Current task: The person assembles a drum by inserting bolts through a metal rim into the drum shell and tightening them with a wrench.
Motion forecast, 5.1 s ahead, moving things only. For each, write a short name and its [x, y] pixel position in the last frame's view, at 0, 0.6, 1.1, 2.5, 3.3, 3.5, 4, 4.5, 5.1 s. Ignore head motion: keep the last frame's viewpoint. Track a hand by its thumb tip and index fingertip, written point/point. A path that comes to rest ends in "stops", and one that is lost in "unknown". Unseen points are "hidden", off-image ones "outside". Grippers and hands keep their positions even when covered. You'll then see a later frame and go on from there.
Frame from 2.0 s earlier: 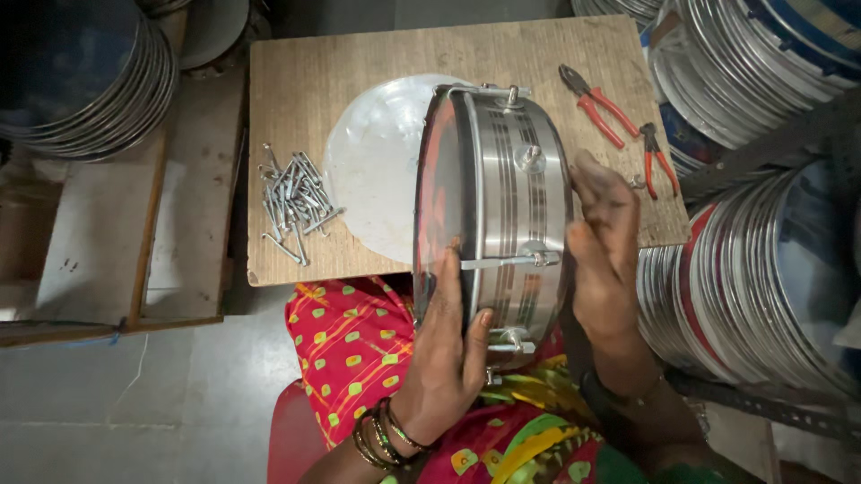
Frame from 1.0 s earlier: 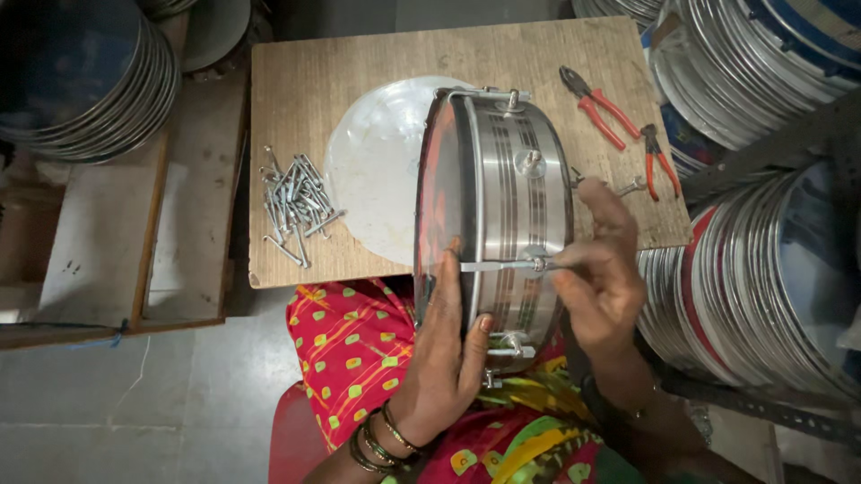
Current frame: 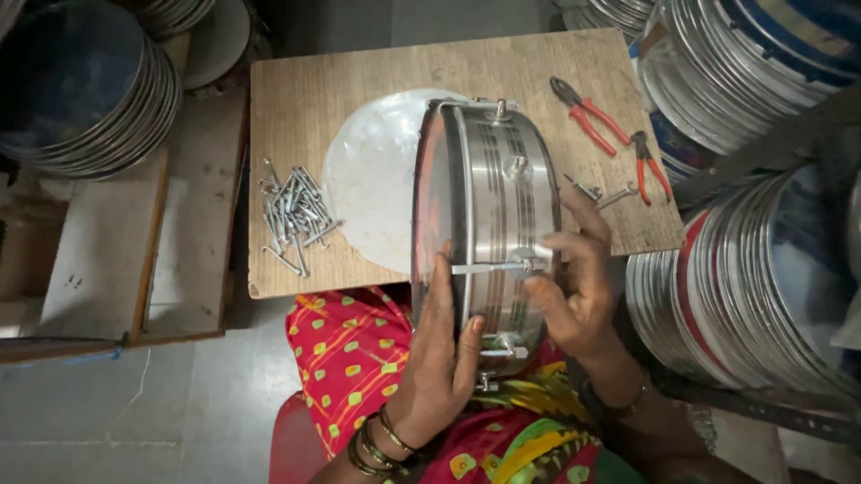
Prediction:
steel drum with rim and red-black head: [484, 231] [484, 231] [487, 229] [493, 243] [508, 226] [506, 227] [499, 233] [482, 250] [466, 256]
metal hook bolt: [579, 187] [579, 187] [579, 187] [579, 187] [579, 187] [584, 185] [595, 168] [509, 133] hidden
left hand: [476, 319]/[436, 254] [475, 320]/[435, 255] [476, 320]/[436, 256] [473, 314]/[433, 243] [485, 223]/[453, 158] [482, 225]/[446, 160] [479, 223]/[447, 156] [482, 241]/[434, 173] [485, 250]/[442, 187]
right hand: [538, 275]/[545, 245] [554, 255]/[545, 247] [536, 271]/[546, 255] [532, 263]/[535, 253] [609, 196]/[611, 187] [594, 196]/[600, 190] [613, 164]/[616, 154] [514, 102]/[519, 79] [456, 171]/[461, 146]

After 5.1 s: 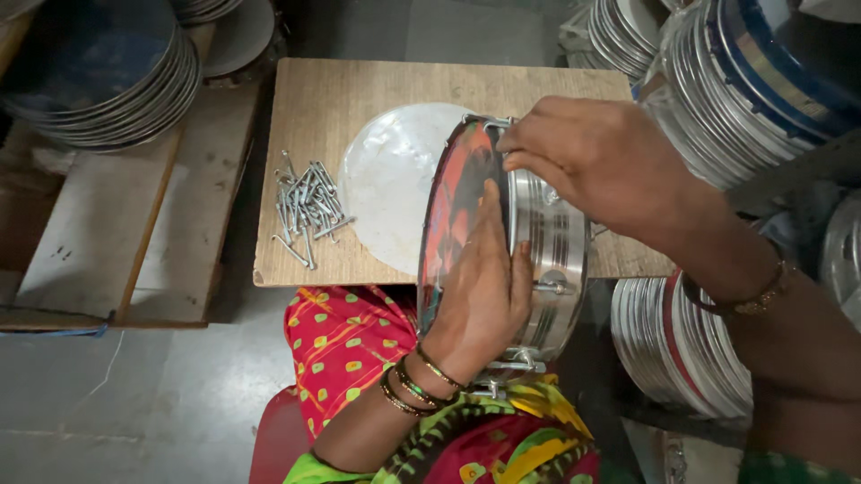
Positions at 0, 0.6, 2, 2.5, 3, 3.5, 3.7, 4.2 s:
steel drum with rim and red-black head: [503, 249] [505, 250] [541, 241] [541, 236] [511, 242] [483, 257] [467, 262] [454, 267]
metal hook bolt: hidden hidden [574, 159] [573, 151] [521, 176] [461, 212] [435, 222] [410, 236]
small metal nut: hidden hidden hidden hidden [590, 176] [516, 216] [505, 226] [496, 232]
left hand: [522, 245]/[487, 184] [521, 247]/[485, 184] [532, 225]/[482, 154] [515, 198]/[502, 129] [484, 227]/[449, 164] [447, 260]/[409, 200] [432, 270]/[394, 209] [421, 281]/[381, 219]
right hand: [510, 166]/[517, 144] [506, 181]/[510, 159] [600, 208]/[602, 191] [571, 209]/[571, 213] [593, 177]/[591, 166] [519, 222]/[518, 203] [508, 231]/[509, 212] [493, 240]/[493, 220]

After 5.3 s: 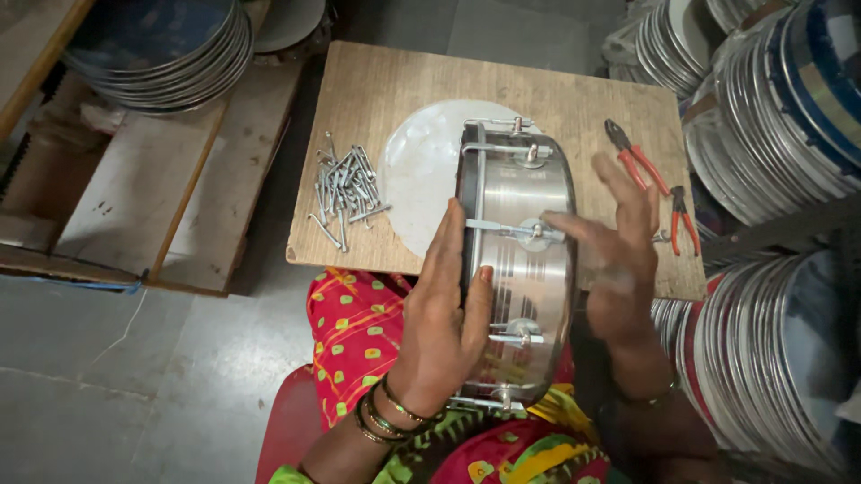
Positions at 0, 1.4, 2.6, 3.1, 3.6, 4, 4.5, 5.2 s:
small metal nut: [556, 235] [559, 239] [564, 243] [562, 241] [561, 241] [559, 244] [535, 239] [565, 236]
left hand: [479, 273]/[449, 208] [488, 277]/[457, 211] [493, 285]/[454, 209] [496, 283]/[456, 211] [494, 283]/[457, 211] [490, 287]/[456, 213] [471, 278]/[451, 209] [470, 271]/[445, 206]
right hand: [608, 265]/[555, 218] [562, 248]/[564, 236] [571, 243]/[567, 228] [567, 247]/[567, 232] [560, 240]/[561, 233] [552, 250]/[557, 233] [545, 243]/[543, 224] [624, 221]/[622, 203]

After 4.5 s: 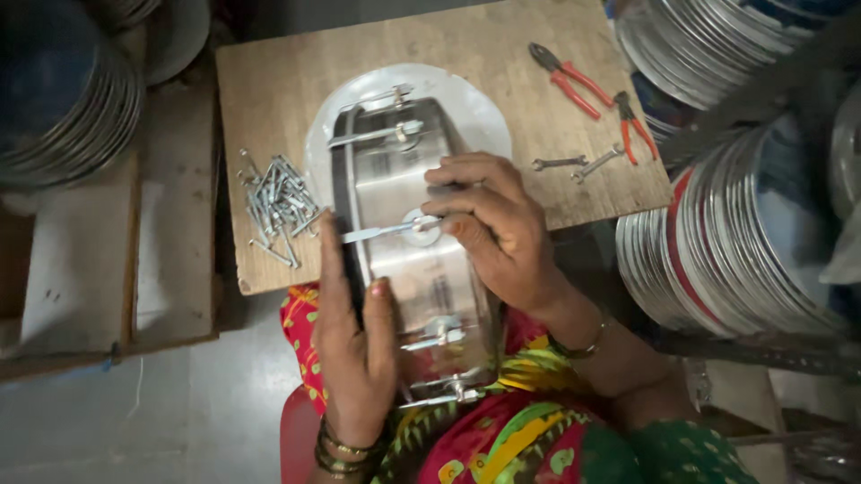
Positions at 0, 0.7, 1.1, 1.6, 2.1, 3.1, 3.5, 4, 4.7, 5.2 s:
steel drum with rim and red-black head: [417, 249] [424, 238] [452, 236] [447, 237] [425, 236] [460, 214] [474, 195] [478, 198] [469, 192] [471, 196]
metal hook bolt: [379, 231] [376, 224] [426, 210] [415, 216] [373, 229] [425, 136] [456, 97] [474, 106] stops
small metal nut: [430, 221] [461, 208] [479, 200] [468, 205] [421, 215] [474, 128] [499, 92] [514, 101] [509, 100] [516, 102]
dark steel open-ended wrench: [560, 163] [560, 163] [560, 163] [560, 163] hidden hidden [594, 185] [626, 196] [572, 238] [551, 140]
left hand: [371, 283]/[324, 220] [372, 275]/[322, 216] [424, 261]/[367, 201] [413, 268]/[360, 208] [373, 280]/[315, 224] [421, 181]/[369, 125] [450, 139]/[405, 81] [464, 152]/[423, 86] [468, 154]/[421, 85] [474, 154]/[426, 88]
right hand: [443, 221]/[434, 202] [547, 159]/[541, 140] [467, 214]/[469, 189] [487, 205]/[475, 190] [528, 178]/[541, 152] [535, 240]/[523, 221] [606, 166]/[609, 163] [655, 168]/[672, 134] [597, 264]/[626, 255] [526, 91]/[521, 72]

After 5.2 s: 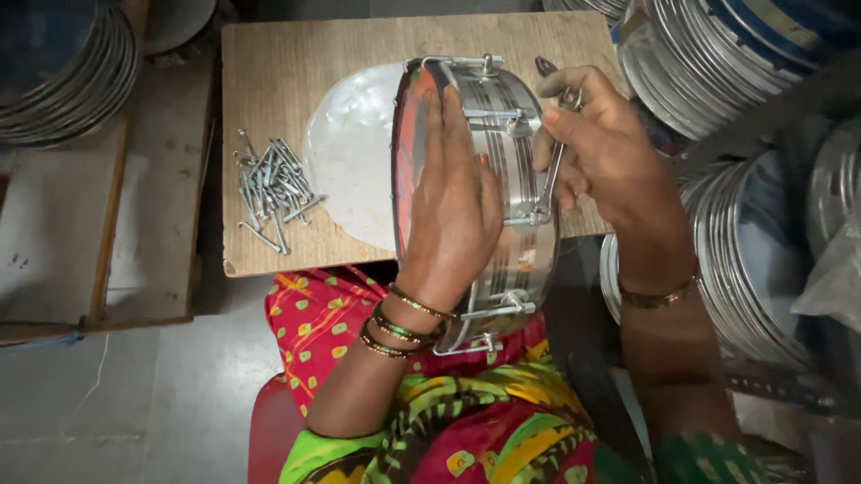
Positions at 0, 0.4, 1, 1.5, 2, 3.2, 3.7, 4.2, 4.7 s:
dark steel open-ended wrench: [557, 155] [589, 236] [558, 161] [570, 245] [560, 168] [573, 175] [560, 244] [555, 195] [566, 246]
left hand: [482, 160]/[443, 90] [477, 157]/[438, 83] [480, 163]/[442, 86] [479, 161]/[438, 89] [479, 166]/[444, 90] [476, 168]/[440, 94] [476, 165]/[441, 89] [479, 182]/[443, 105] [479, 171]/[443, 96]
right hand: [540, 104]/[536, 86] [621, 262]/[650, 236] [550, 99]/[545, 78] [600, 286]/[634, 282] [555, 108]/[558, 88] [605, 109]/[620, 77] [597, 304]/[595, 299] [575, 124]/[577, 92] [594, 273]/[632, 269]

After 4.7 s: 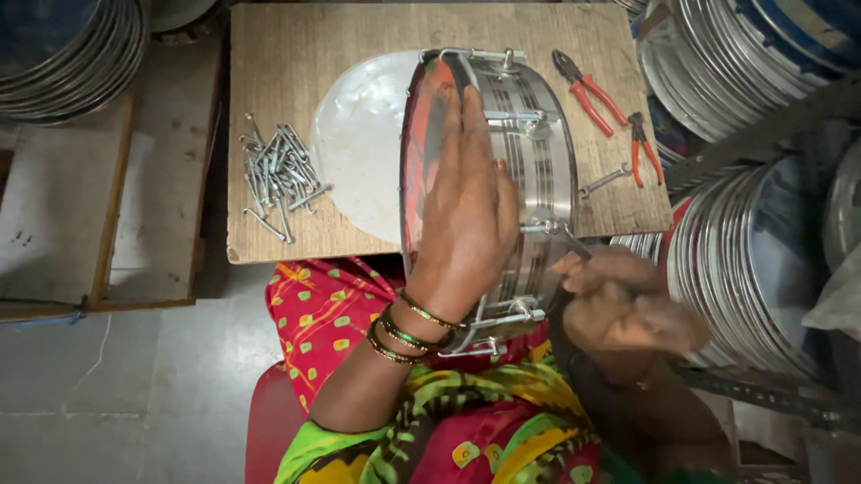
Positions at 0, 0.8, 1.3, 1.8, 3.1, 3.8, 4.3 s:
dark steel open-ended wrench: [581, 250] [595, 241] [604, 274] [592, 225] [579, 191] [572, 249] [577, 200]
left hand: [495, 168]/[461, 89] [494, 168]/[465, 88] [490, 164]/[459, 83] [488, 167]/[457, 92] [490, 155]/[446, 82] [501, 153]/[442, 89] [496, 166]/[438, 93]
right hand: [610, 279]/[652, 279] [623, 264]/[663, 267] [650, 341]/[660, 319] [633, 220]/[662, 203] [610, 119]/[608, 100] [600, 280]/[628, 278] [603, 135]/[603, 115]

